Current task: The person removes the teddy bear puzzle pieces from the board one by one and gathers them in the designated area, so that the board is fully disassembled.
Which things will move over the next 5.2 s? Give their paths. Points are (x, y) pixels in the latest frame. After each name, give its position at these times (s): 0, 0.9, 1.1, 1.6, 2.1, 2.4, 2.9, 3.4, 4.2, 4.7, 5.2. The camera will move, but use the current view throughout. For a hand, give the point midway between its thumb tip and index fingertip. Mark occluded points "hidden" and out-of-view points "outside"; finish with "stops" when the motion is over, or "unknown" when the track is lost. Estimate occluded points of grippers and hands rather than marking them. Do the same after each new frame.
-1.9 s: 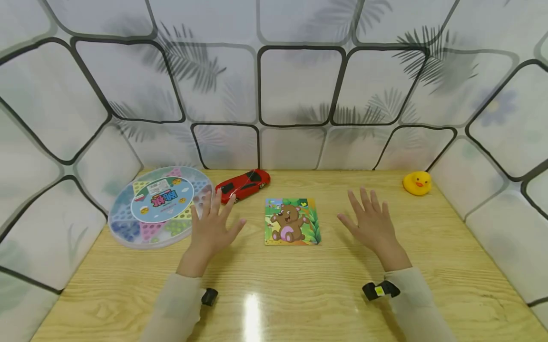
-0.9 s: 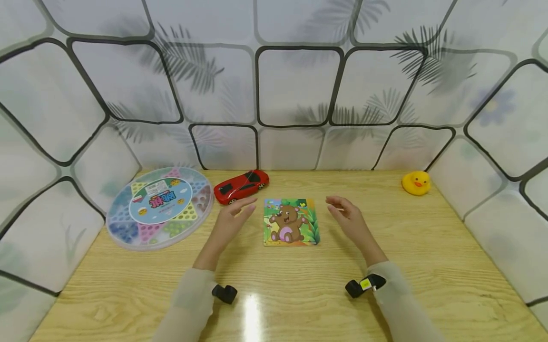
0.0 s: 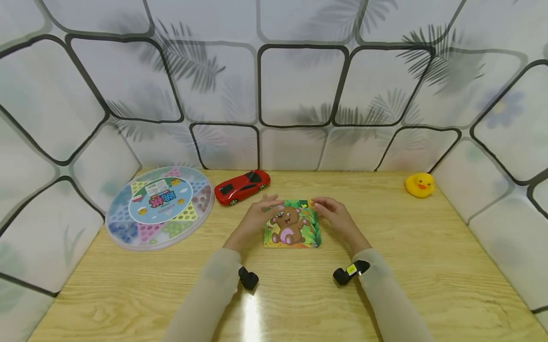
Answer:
green puzzle piece with yellow butterfly: (305, 207) (305, 207) (305, 207) (305, 207) (305, 207) (304, 206) (305, 207) (305, 205) (311, 207) (320, 201) (328, 199)
left hand: (283, 205) (289, 215) stops
right hand: (314, 202) (309, 208) (309, 208) (307, 207) (307, 208) (307, 209) (307, 207) (307, 206) (311, 204) (325, 196) (332, 195)

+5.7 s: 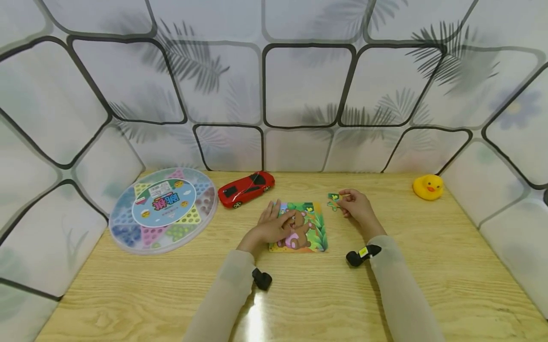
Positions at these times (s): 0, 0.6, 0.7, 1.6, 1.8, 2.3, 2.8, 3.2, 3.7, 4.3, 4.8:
right hand: (338, 198) (338, 198) (339, 198) (328, 200) (322, 202) (306, 210) stops

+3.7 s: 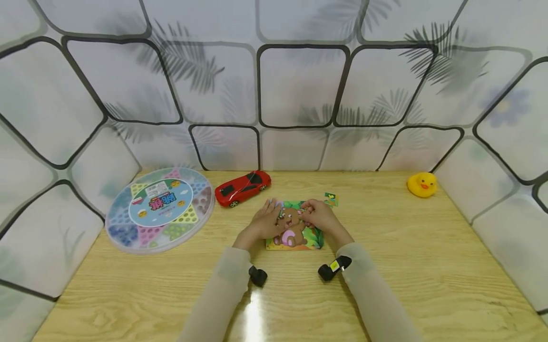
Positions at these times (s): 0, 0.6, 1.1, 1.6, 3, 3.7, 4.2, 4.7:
green and brown bear-head puzzle piece: (292, 207) (292, 207) (292, 207) (292, 207) (293, 208) (297, 210) (311, 208) (333, 206)
right hand: (299, 213) (301, 212) (300, 211) (301, 209) (302, 209) (305, 210) (321, 206) (343, 203)

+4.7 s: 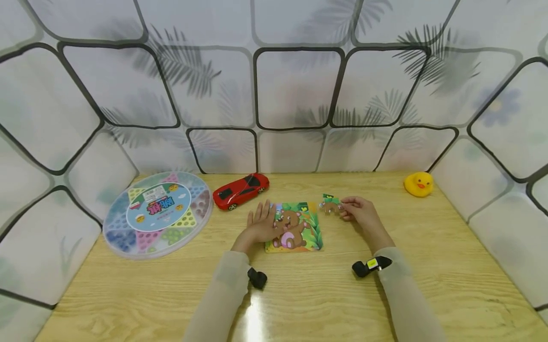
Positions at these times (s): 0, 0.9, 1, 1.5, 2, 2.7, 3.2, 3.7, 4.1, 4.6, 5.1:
green and brown bear-head puzzle piece: (331, 207) (348, 200) stops
right hand: (341, 203) (359, 198) (359, 197) (360, 197) (360, 196) (351, 194) (336, 196) (315, 202) (299, 206) (285, 208) (282, 214)

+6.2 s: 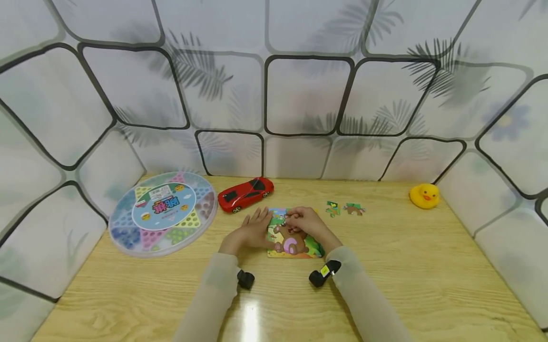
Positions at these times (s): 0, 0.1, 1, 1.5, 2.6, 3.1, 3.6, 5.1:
light blue and green puzzle piece: (278, 216) (278, 216) (278, 216) (278, 216) (281, 214) (283, 213) (291, 210) (376, 208)
right hand: (285, 218) (285, 217) (284, 215) (285, 213) (287, 212) (290, 211) (299, 207) (382, 205)

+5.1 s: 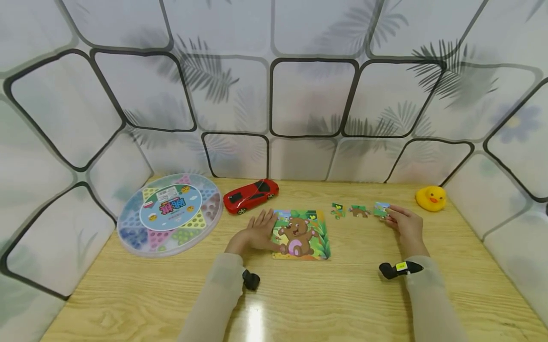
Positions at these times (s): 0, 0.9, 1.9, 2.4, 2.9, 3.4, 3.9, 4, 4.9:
right hand: (388, 208) (391, 209) (375, 208) (348, 213) (326, 222) (317, 229) stops

